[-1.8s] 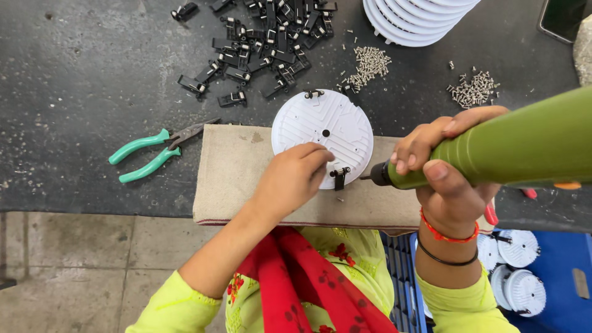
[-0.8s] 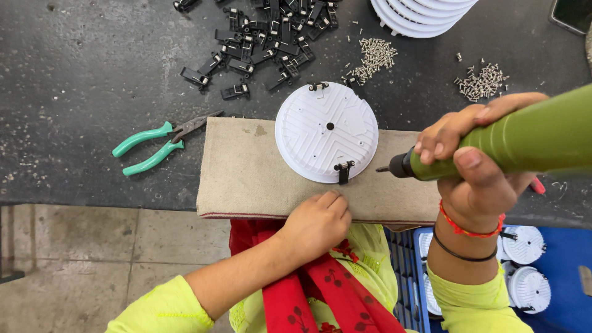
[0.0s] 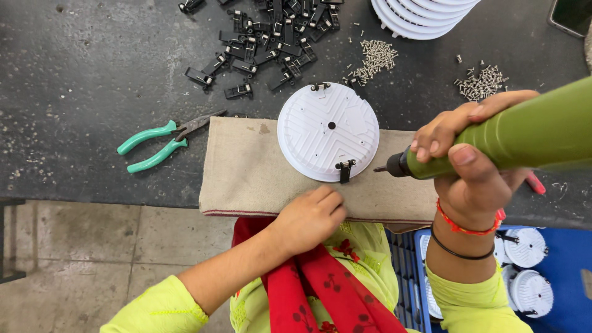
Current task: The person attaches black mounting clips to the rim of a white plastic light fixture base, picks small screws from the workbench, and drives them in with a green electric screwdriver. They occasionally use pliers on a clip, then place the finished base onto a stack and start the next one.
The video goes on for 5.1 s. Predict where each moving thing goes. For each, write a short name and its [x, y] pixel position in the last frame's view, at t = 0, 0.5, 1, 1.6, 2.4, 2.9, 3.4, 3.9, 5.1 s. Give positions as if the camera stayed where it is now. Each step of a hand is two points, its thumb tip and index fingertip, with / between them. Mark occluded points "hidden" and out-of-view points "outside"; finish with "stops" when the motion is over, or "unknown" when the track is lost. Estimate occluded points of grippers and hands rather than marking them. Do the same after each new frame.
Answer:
green electric screwdriver: [500, 139] [498, 133] [495, 135] [500, 145] [527, 133] [544, 125] [568, 113] outside [584, 118]
left hand: [335, 223]/[334, 219] [329, 205]/[329, 192] [334, 217]/[331, 211] [331, 221]/[330, 217] [343, 167]/[349, 160] [349, 170]/[354, 161] [341, 161]/[349, 155] [343, 163]/[350, 154] [328, 208]/[328, 204]
right hand: [460, 144]/[479, 120] [463, 141]/[483, 114] [465, 142]/[486, 114] [467, 147]/[486, 119] [463, 143]/[485, 115] [463, 142]/[486, 114] [464, 141]/[490, 110] [464, 139]/[492, 102] [466, 146]/[493, 113]

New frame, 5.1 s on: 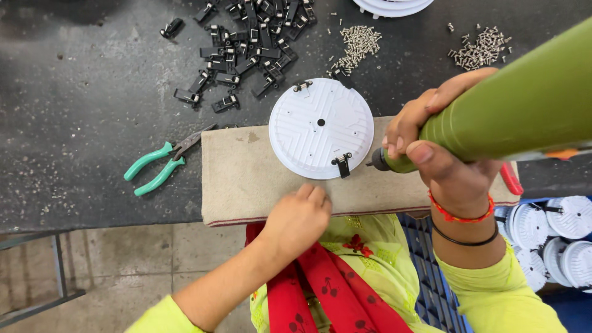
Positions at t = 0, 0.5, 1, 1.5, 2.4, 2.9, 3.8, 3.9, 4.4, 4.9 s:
green electric screwdriver: [490, 116] [490, 124] [514, 116] [420, 130] [292, 143] [274, 140] outside stops
white round fixture base: [321, 128] [321, 128] [321, 128] [321, 128] [321, 128] [321, 128] [344, 198] [379, 190] outside hidden
left hand: [318, 215]/[318, 210] [328, 170]/[327, 158] [339, 165]/[345, 156] [328, 172]/[322, 170] [303, 171]/[288, 143] [301, 181]/[284, 153] [314, 247]/[301, 212] [317, 192]/[326, 160] outside outside
right hand: [414, 146]/[442, 106] [416, 147]/[443, 108] [421, 149]/[447, 111] [389, 142]/[413, 110] [309, 137]/[325, 120] [293, 141]/[310, 121] [416, 214]/[407, 161] [438, 184]/[439, 166] outside unknown

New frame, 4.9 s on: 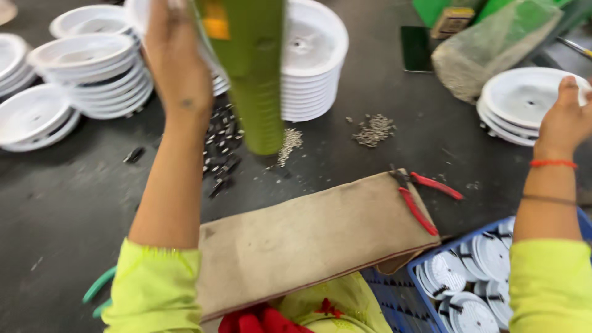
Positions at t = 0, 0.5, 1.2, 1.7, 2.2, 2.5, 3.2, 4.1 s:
green electric screwdriver: [250, 65] [359, 149] [355, 199] [332, 195] [318, 191] [308, 189] [342, 127] [342, 127]
white round fixture base: [171, 32] [261, 253] [267, 209] stops
black mounting clip: [277, 172] [277, 172] [277, 172] [277, 172] [277, 172] [277, 172] [260, 158] [296, 218]
left hand: [189, 25]/[197, 11] [247, 205]/[249, 201] [292, 246]/[262, 211] [271, 258]/[257, 220] [280, 240]/[256, 211] [261, 240]/[250, 218] [254, 160]/[247, 161] [283, 218]/[280, 210]

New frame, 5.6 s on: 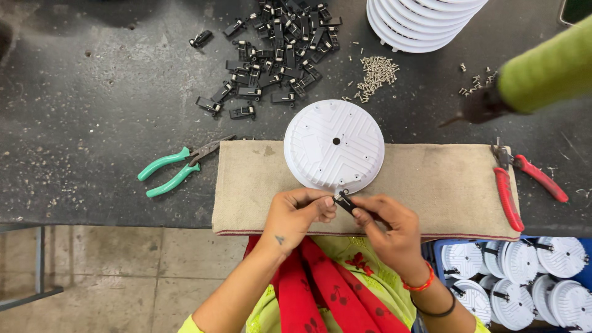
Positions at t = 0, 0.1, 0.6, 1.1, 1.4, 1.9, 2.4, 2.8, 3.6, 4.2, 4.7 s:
green electric screwdriver: [536, 76] [536, 76] [536, 76] [536, 76] [536, 76] [536, 76] [499, 130] [472, 168] [460, 188] [444, 150] [456, 159]
black mounting clip: [346, 203] [346, 204] [348, 229] [358, 209] [353, 192] [351, 190] [351, 188] [348, 180] [352, 175] [350, 177] [348, 178]
left hand: [329, 201]/[334, 199] [329, 203]/[333, 198] [342, 226]/[341, 230] [354, 214]/[345, 214] [350, 185]/[337, 170] [347, 179]/[340, 163] [350, 188]/[340, 188] [349, 182]/[338, 181] [350, 180]/[340, 179] [343, 175]/[336, 177] [349, 190]/[333, 152]
right hand: [358, 214]/[353, 200] [357, 215]/[352, 202] [359, 237]/[353, 223] [363, 219]/[361, 214] [342, 200]/[357, 199] [341, 199]/[359, 197] unknown

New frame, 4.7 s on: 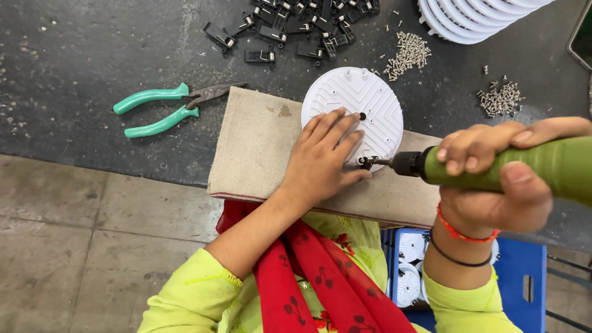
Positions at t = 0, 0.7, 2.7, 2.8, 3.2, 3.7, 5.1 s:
green electric screwdriver: [504, 168] [474, 155] hidden [550, 161] [553, 182] [538, 202] [509, 182]
white round fixture base: [352, 120] [352, 120] [381, 179] [380, 179] [352, 171] [351, 128] [351, 128]
black mounting clip: [364, 165] [364, 165] [404, 205] [403, 204] [374, 219] [378, 173] [378, 173]
left hand: [364, 176]/[360, 134] [363, 172]/[358, 129] [351, 213]/[393, 184] [348, 211]/[389, 183] [347, 221]/[376, 189] [379, 187]/[375, 153] unknown
right hand: [519, 167]/[524, 142] [450, 155]/[474, 132] unknown

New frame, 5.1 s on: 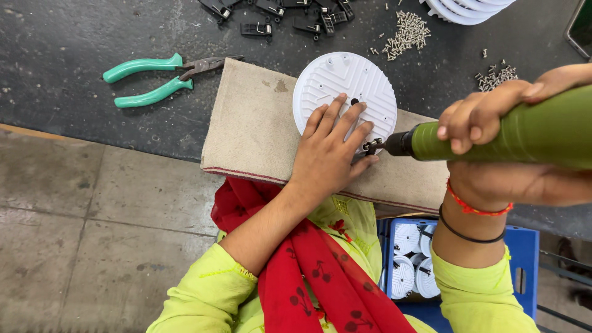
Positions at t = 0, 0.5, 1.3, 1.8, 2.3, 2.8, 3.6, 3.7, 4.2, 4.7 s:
green electric screwdriver: [500, 134] [497, 150] [502, 135] [560, 115] [539, 134] [511, 165] [501, 146] [498, 144] [538, 111] outside
white round fixture base: [344, 105] [344, 105] [344, 105] [347, 137] [348, 123] [358, 102] stops
black mounting clip: [370, 148] [370, 148] [370, 148] [309, 113] [346, 67] [352, 51] stops
black mounting clip: [307, 29] [307, 29] [307, 29] [307, 29] [307, 29] [307, 29] [307, 29] [307, 29] [311, 24] [330, 99]
right hand: outside/[523, 106] outside/[520, 123] [549, 151]/[533, 101] outside [554, 126]/[552, 108] [528, 153]/[540, 122] [499, 129]/[516, 101] [484, 126]/[505, 100] [522, 121]/[529, 85] [358, 140]/[365, 122]

